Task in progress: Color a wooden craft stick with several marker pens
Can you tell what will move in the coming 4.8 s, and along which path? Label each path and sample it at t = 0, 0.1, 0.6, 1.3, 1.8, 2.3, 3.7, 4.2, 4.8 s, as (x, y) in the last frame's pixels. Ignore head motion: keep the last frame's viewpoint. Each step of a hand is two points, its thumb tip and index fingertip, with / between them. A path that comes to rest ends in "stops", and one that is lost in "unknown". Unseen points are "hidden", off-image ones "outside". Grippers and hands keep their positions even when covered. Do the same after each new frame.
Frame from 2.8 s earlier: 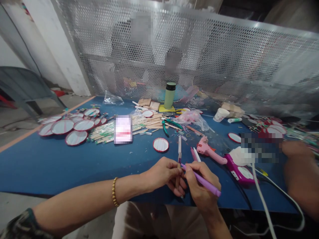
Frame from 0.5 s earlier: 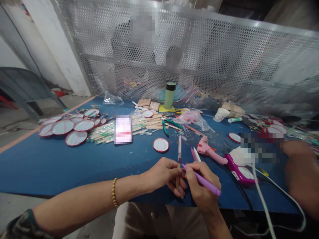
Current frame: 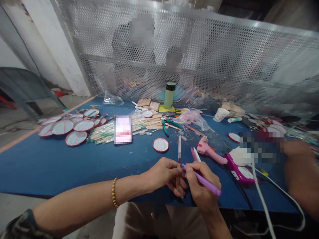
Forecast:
purple marker pen: (201, 180) (201, 180) (201, 179) (200, 180) (200, 180) (201, 180) (204, 180) (208, 171) (187, 155)
left hand: (192, 170)/(185, 181) (192, 170)/(185, 181) (192, 168)/(185, 182) (192, 171)/(184, 182) (192, 170)/(184, 182) (192, 171)/(184, 180) (191, 170)/(185, 180) (190, 169)/(183, 175) (189, 166)/(181, 171)
right hand: (188, 165)/(185, 170) (188, 165)/(185, 170) (188, 164)/(185, 168) (187, 165)/(184, 169) (187, 166)/(184, 170) (188, 165)/(185, 170) (190, 165)/(187, 168) (200, 164)/(195, 161) (188, 148)/(184, 149)

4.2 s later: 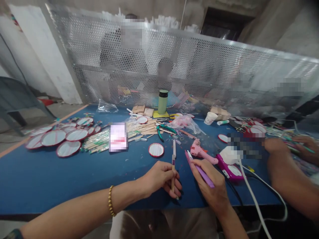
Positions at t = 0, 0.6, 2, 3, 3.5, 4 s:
purple marker pen: (201, 171) (182, 158) stops
white marker with green end: (190, 155) hidden (190, 162) (194, 162) (195, 171) (202, 179)
right hand: (194, 166)/(190, 163) (182, 151)/(179, 153) (193, 168)/(192, 168) (191, 172)/(188, 167) (199, 169)/(191, 166) (206, 175)/(200, 175)

